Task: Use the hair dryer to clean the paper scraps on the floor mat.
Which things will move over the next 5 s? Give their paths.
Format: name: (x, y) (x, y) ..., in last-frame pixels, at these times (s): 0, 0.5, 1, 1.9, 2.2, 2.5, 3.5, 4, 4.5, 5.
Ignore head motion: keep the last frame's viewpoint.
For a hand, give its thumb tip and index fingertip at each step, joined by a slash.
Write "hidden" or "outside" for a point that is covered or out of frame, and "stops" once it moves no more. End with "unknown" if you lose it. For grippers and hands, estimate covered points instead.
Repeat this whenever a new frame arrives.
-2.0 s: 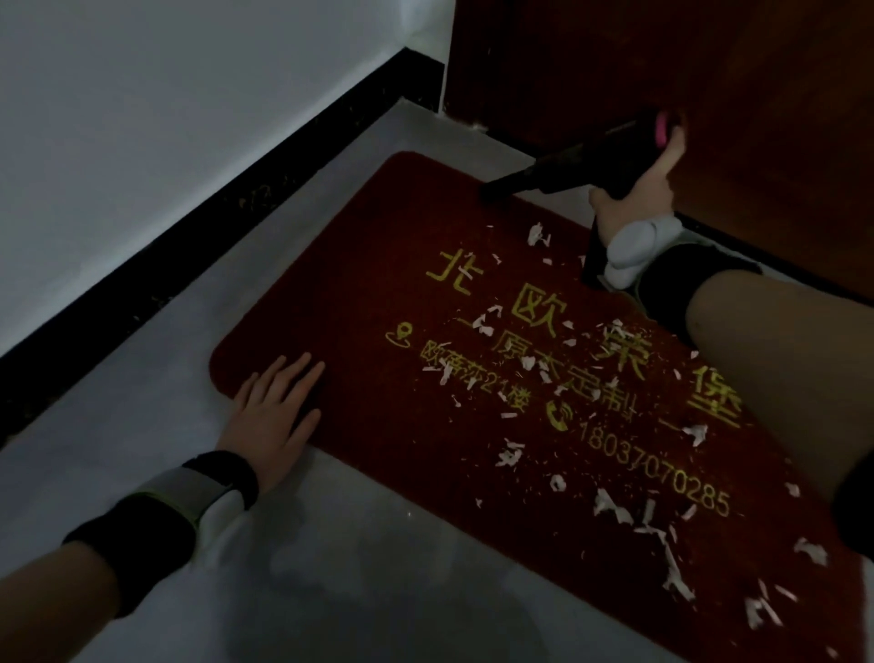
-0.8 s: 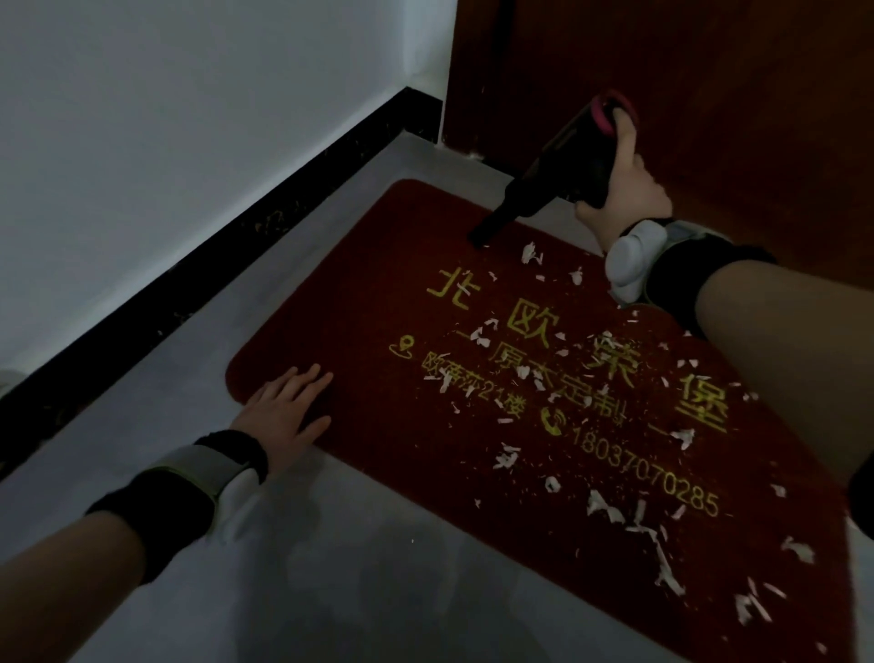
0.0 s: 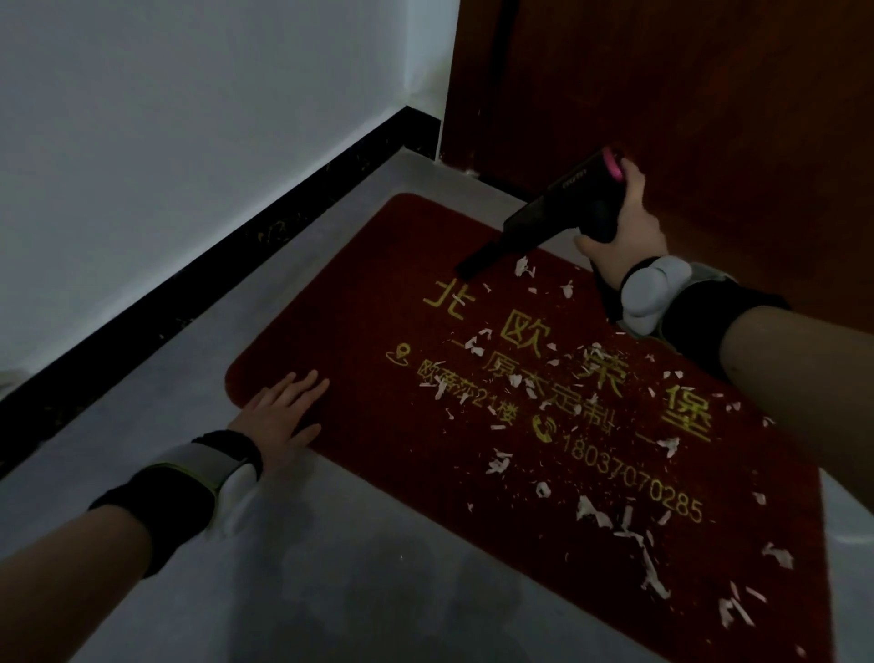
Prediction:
black and pink hair-dryer-shaped handheld vacuum: (563, 209) (547, 240) (596, 220) (589, 215) (593, 221) (577, 223) (459, 235) (500, 184) (462, 270) (545, 250)
left hand: (322, 422)/(323, 372) (320, 418)/(323, 371) (319, 420)/(322, 371) (323, 424)/(321, 370) (322, 426)/(317, 371) (323, 424)/(319, 371) (291, 460)/(303, 430) (285, 457)/(309, 408) (293, 450)/(308, 407) (297, 454)/(308, 408)
right hand: (580, 237)/(626, 159) (567, 272)/(605, 203) (610, 251)/(663, 168) (592, 242)/(655, 188) (596, 250)/(660, 197) (589, 254)/(644, 183) (492, 271)/(514, 181) (517, 228)/(531, 136) (498, 312)/(509, 203) (569, 293)/(603, 196)

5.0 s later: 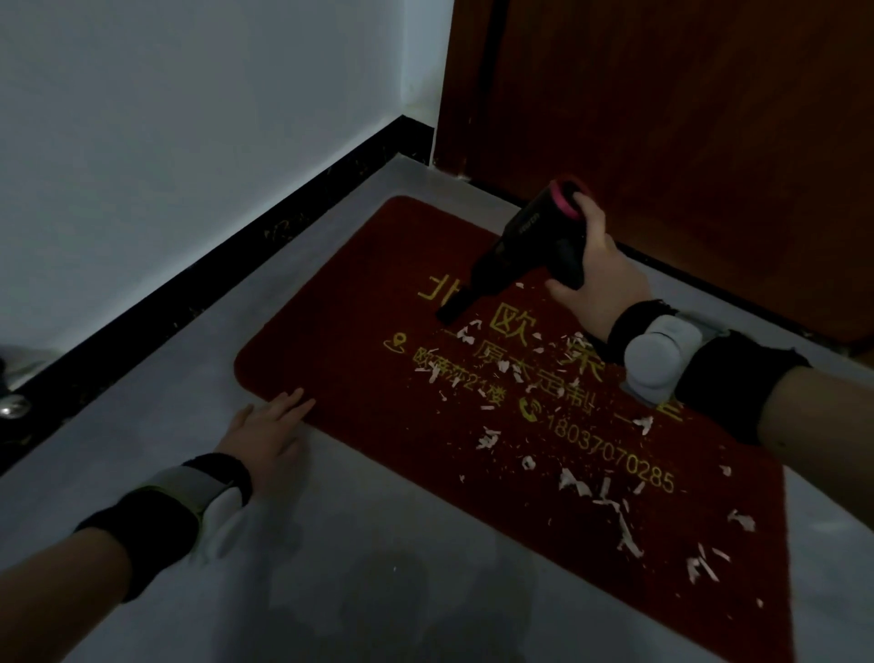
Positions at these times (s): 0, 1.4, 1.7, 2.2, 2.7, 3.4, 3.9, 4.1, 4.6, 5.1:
black and pink hair-dryer-shaped handheld vacuum: (527, 242) (520, 303) (543, 279) (534, 297) (525, 327) (543, 341) (585, 304) (583, 310) (575, 315) (575, 324)
right hand: (549, 280)/(577, 193) (547, 335)/(565, 257) (556, 317)/(599, 244) (558, 337)/(584, 255) (558, 365)/(571, 276) (577, 377)/(580, 294) (609, 346)/(649, 263) (609, 351)/(643, 269) (599, 355)/(636, 275) (607, 366)/(629, 283)

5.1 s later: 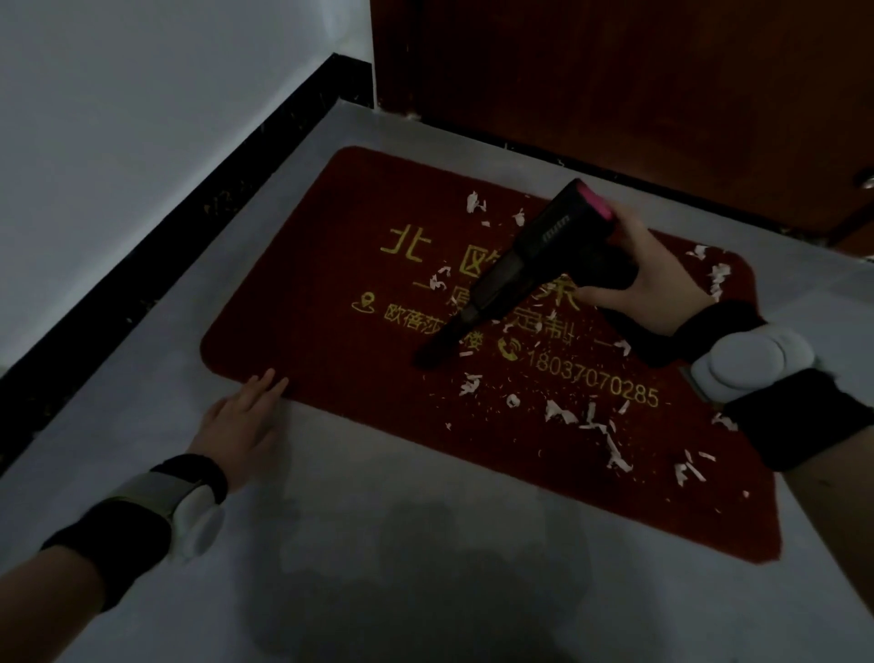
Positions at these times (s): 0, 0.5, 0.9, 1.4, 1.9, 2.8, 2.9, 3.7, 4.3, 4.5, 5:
black and pink hair-dryer-shaped handheld vacuum: (538, 253) (547, 233) (517, 282) (541, 252) (539, 277) (573, 272) (580, 251) (541, 279) (565, 218) (561, 214) (504, 260)
right hand: (576, 291)/(589, 199) (569, 277)/(606, 182) (560, 318)/(555, 229) (582, 293)/(587, 193) (586, 309)/(582, 214) (612, 308)/(622, 219) (608, 295)/(636, 205) (580, 315)/(588, 228) (583, 257)/(645, 173) (575, 253)/(639, 171) (535, 298)/(550, 215)

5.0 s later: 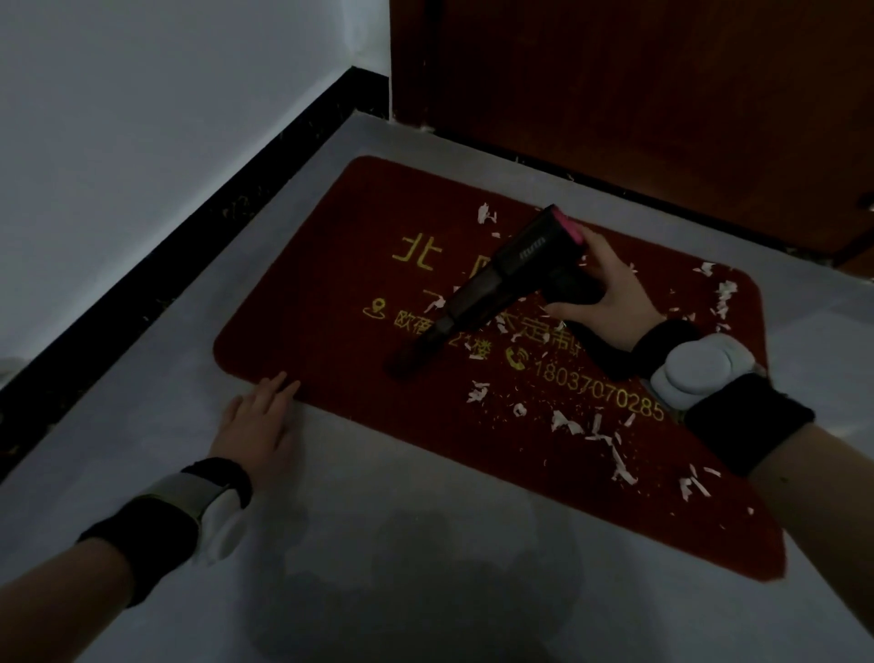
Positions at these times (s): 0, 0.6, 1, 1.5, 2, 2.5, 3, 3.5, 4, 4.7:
black and pink hair-dryer-shaped handheld vacuum: (515, 271) (601, 228) (568, 238) (496, 265) (556, 272) (558, 220) (490, 214) (447, 262) (388, 370) (545, 219)
left hand: (292, 419)/(293, 373) (291, 420)/(293, 372) (293, 421)/(292, 375) (295, 421)/(294, 373) (294, 421)/(294, 371) (292, 419)/(293, 373) (276, 418)/(272, 371) (274, 417)/(273, 369) (270, 418)/(268, 369) (276, 400)/(290, 361)
right hand: (545, 308)/(561, 228) (611, 269)/(679, 192) (579, 275)/(632, 205) (526, 298)/(545, 220) (595, 304)/(595, 221) (571, 255)/(629, 182) (517, 257)/(546, 165) (483, 307)/(502, 211) (439, 387)/(429, 292) (554, 257)/(611, 186)

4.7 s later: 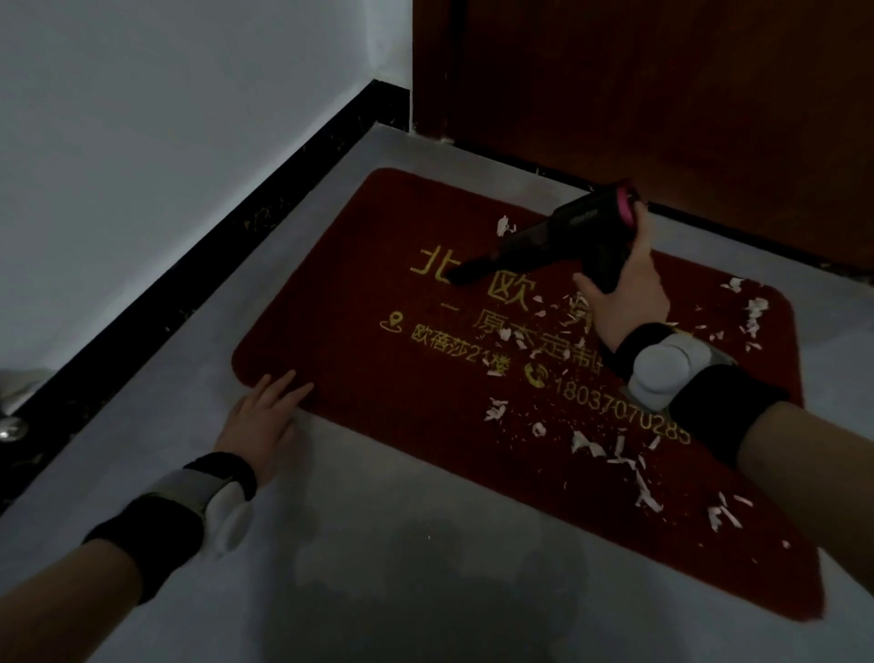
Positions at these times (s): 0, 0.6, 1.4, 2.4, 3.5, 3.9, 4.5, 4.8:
black and pink hair-dryer-shaped handheld vacuum: (569, 235) (639, 206) (495, 237) (495, 276) (547, 246) (522, 229) (614, 222) (598, 258)
left hand: (293, 414)/(307, 373) (308, 405)/(320, 368) (344, 410)/(360, 369) (352, 412)/(356, 379) (336, 422)/(355, 390) (337, 425)/(355, 386) (337, 421)/(359, 392) (338, 422)/(352, 378)
right hand: (577, 274)/(639, 202) (632, 228)/(711, 200) (510, 265)/(556, 204) (533, 309)/(553, 228) (581, 275)/(608, 199) (563, 258)/(580, 170) (643, 257)/(677, 171) (634, 292)/(651, 210)

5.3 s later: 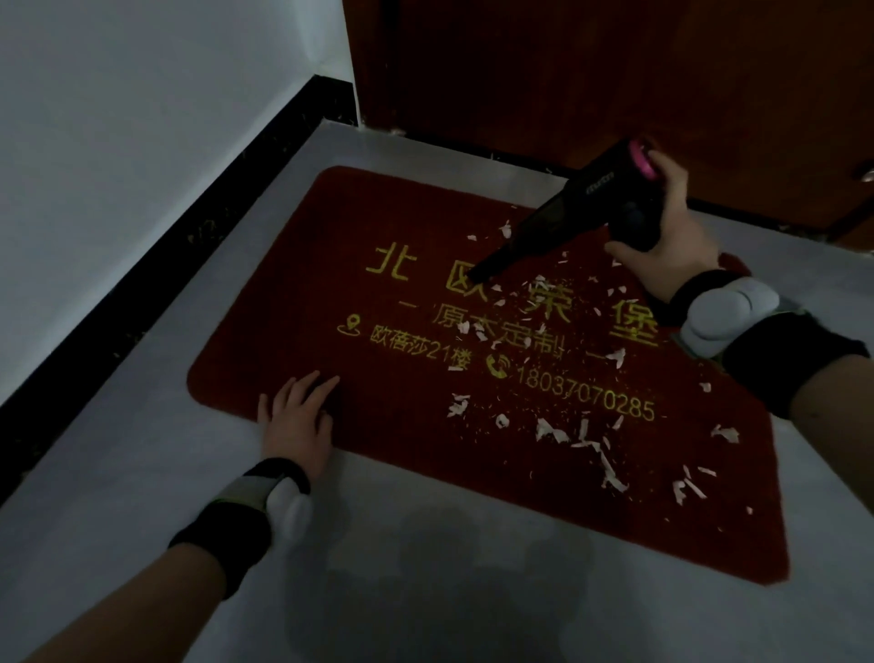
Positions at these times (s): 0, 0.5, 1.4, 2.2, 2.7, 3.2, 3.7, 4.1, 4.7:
black and pink hair-dryer-shaped handheld vacuum: (584, 204) (551, 216) (483, 230) (578, 235) (599, 201) (620, 217) (649, 212) (638, 195) (638, 193)
left hand: (324, 407)/(335, 368) (363, 395)/(371, 365) (281, 401)/(298, 373) (349, 397)/(369, 365) (358, 398)/(372, 359) (353, 399)/(371, 358) (357, 401)/(369, 365) (359, 410)/(364, 374) (368, 409)/(362, 384)
right hand: (613, 243)/(654, 152) (584, 251)/(614, 161) (521, 258)/(531, 159) (603, 271)/(639, 189) (608, 239)/(676, 170) (623, 252)/(697, 198) (642, 243)/(727, 206) (635, 215)/(714, 188) (639, 218)/(716, 176)

